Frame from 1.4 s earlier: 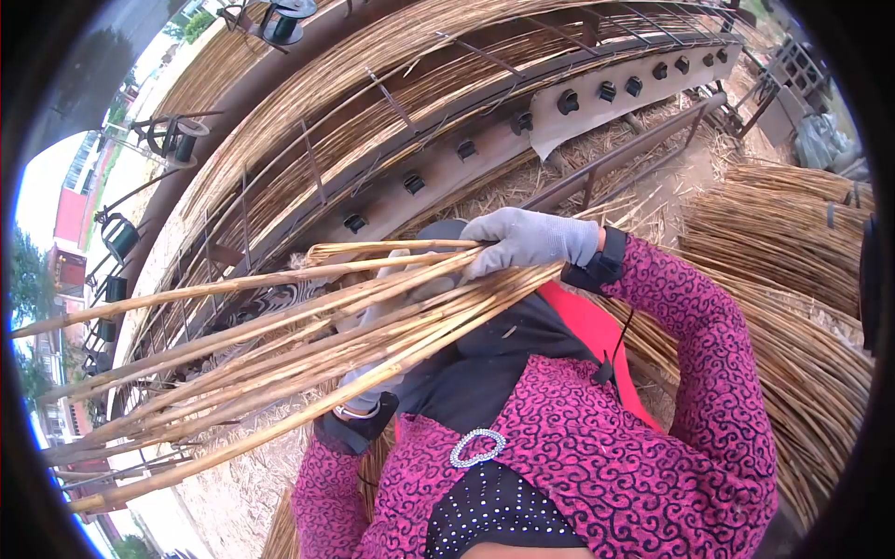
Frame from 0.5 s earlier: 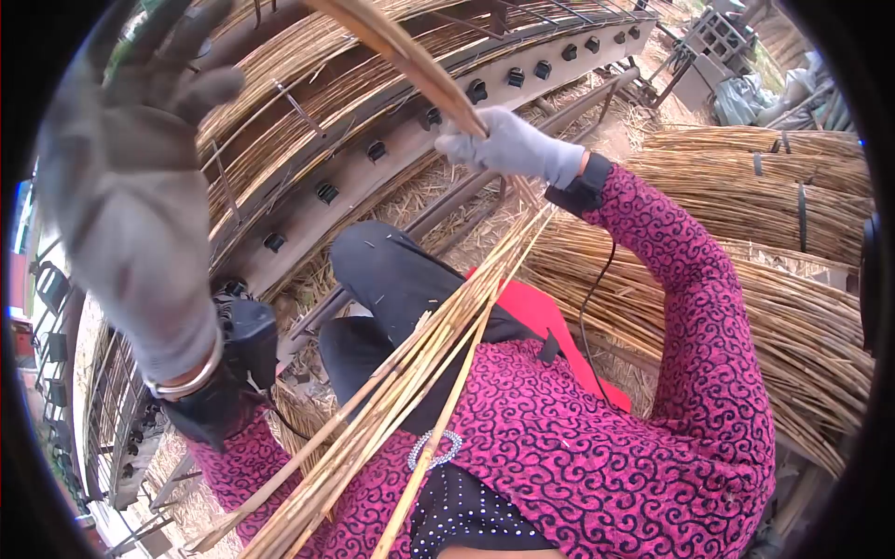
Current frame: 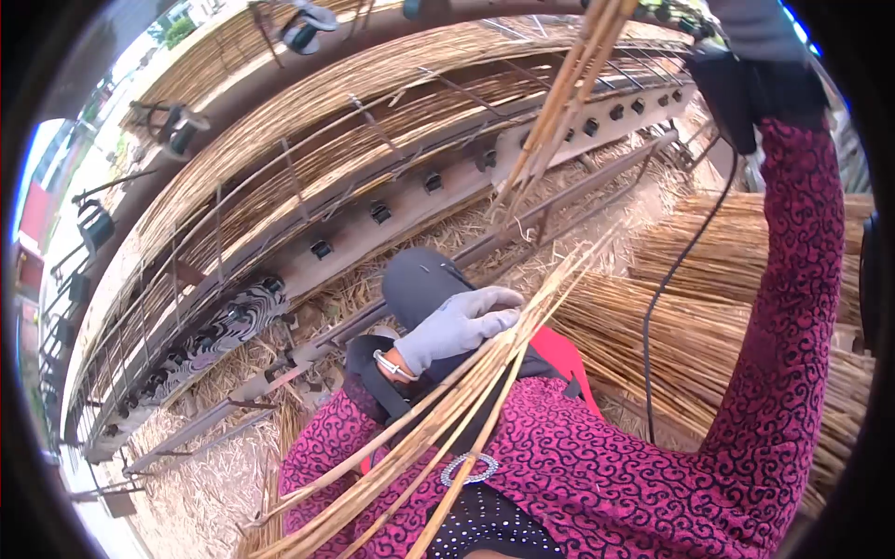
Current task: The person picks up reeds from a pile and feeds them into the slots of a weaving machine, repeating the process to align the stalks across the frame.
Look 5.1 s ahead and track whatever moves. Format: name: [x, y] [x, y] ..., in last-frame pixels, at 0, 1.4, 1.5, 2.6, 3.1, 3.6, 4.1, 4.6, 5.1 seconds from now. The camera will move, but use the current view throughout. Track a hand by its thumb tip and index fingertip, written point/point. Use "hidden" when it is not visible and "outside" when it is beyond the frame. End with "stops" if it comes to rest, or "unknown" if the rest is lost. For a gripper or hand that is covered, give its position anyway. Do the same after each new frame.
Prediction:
large bundle of long reeds: [441, 412] [414, 474] stops
small handful of reeds: [587, 56] [462, 202] [455, 219] [292, 384] [281, 399] [269, 405] [174, 436] [144, 424] [129, 405]
left hand: [505, 310]/[511, 298] [295, 308]/[308, 296] [285, 319]/[295, 308] [221, 402]/[225, 386] [217, 429]/[225, 417] [223, 431]/[221, 419] [173, 413]/[172, 412] [135, 410]/[135, 409] [120, 394]/[120, 395]

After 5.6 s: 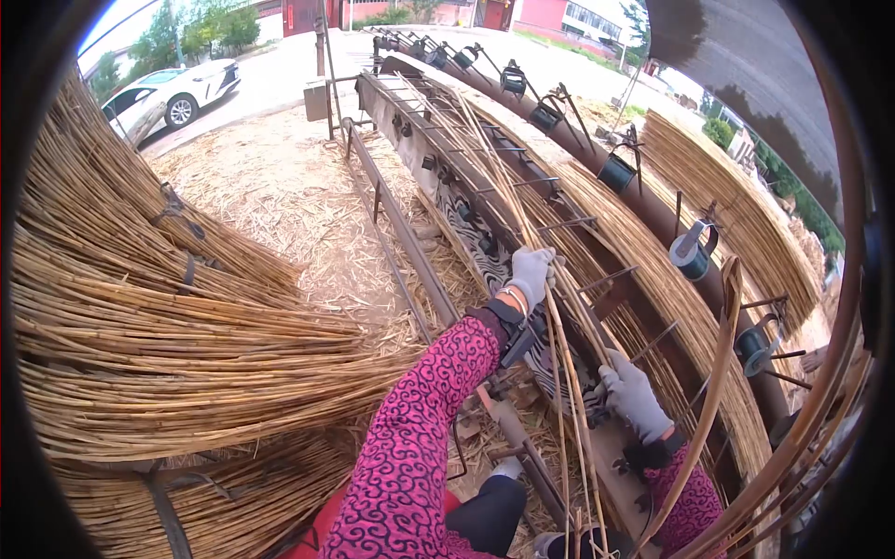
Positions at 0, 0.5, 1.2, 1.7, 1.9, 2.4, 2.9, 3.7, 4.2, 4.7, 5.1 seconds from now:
small handful of reeds: [548, 279] [576, 341] [613, 535] [653, 550] outside hidden hidden hidden hidden hidden hidden
left hand: [551, 247]/[550, 248] [563, 280]/[569, 276] [627, 503]/[636, 507] [669, 486]/[679, 488] [693, 481]/[702, 483] outside outside outside outside outside outside
right hand: [611, 367]/[604, 360] [648, 380]/[653, 360] outside unknown

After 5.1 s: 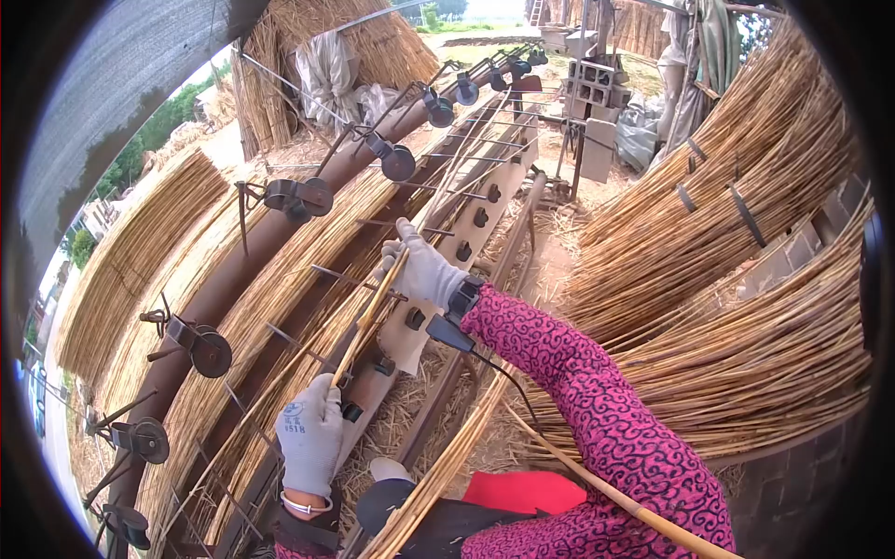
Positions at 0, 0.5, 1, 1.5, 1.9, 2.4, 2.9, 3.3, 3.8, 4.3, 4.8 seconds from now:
small handful of reeds: [401, 259] [355, 302] [300, 329] [277, 355] [283, 348] [294, 354] [245, 394] [227, 425] [223, 410] [236, 393] hidden
left hand: [333, 392]/[329, 382] [309, 390]/[305, 381] [295, 393]/[282, 376] [231, 441]/[228, 434] [220, 502]/[201, 484] [239, 493]/[209, 469] [240, 490]/[216, 476] [233, 489]/[215, 480] [190, 488]/[190, 485] [187, 499]/[181, 497] outside/[288, 532]
right hand: [401, 224]/[389, 243] [364, 267]/[365, 266] [341, 274]/[336, 278] [309, 326]/[302, 318] [372, 243]/[378, 246] [382, 239]/[386, 237] [331, 261]/[344, 256] [370, 396]/[362, 390] [442, 455]/[441, 450] [444, 450]/[444, 445] [535, 474]/[523, 449]

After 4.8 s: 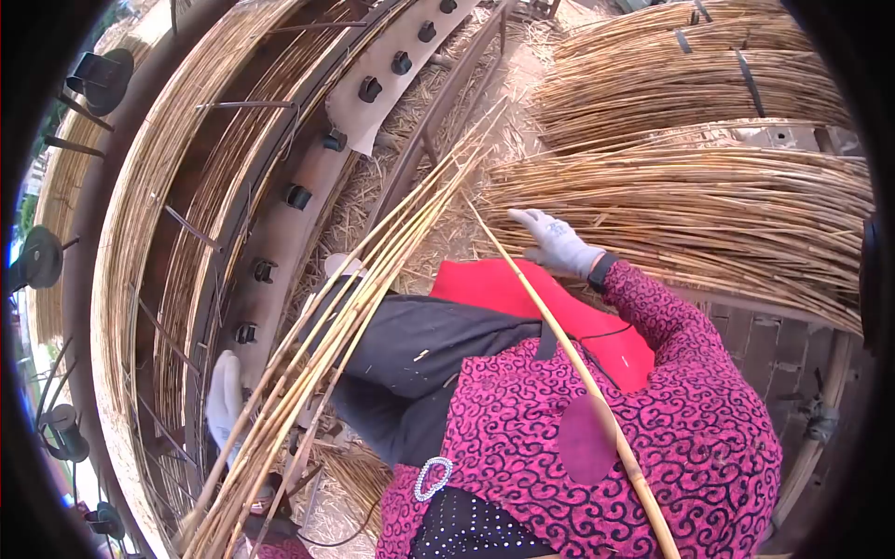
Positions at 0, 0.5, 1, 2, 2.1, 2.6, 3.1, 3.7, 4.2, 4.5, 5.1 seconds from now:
large bundle of long reeds: [322, 349] [318, 405] [318, 432] [444, 487] [455, 491] [485, 312] stops
pair of long reeds: [580, 370] [635, 69] [449, 178] hidden hidden [289, 548] [452, 271] [546, 62] outside outside outside
left hand: [261, 394]/[222, 359] [355, 407]/[307, 334] [379, 401]/[355, 351] [440, 454]/[455, 417] [427, 459]/[434, 421] [307, 447]/[286, 426] [327, 394]/[314, 381] [339, 385]/[337, 376] [361, 336]/[366, 325] [358, 221]/[374, 225] [369, 154]/[382, 157]
right hand: [519, 251]/[506, 216] [499, 161]/[479, 149] [448, 161]/[440, 154] [241, 30]/[239, 29] [256, 192]/[250, 172] [396, 267]/[387, 260] [348, 274]/[341, 299] [422, 84]/[395, 108] [445, 7]/[427, 21] outside/[408, 16] outside/[413, 1]

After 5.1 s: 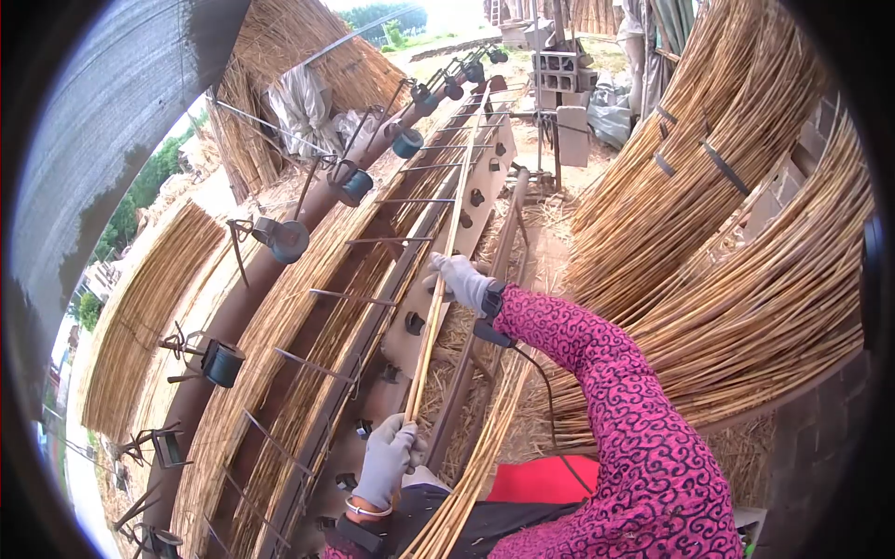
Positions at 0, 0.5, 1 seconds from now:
pair of long reeds: [443, 273] [396, 277] hidden
left hand: [411, 427]/[421, 425] [346, 436]/[345, 416] [312, 416]/[306, 388]
right hand: [433, 252]/[427, 268] [384, 262]/[381, 282] [474, 386]/[463, 385]

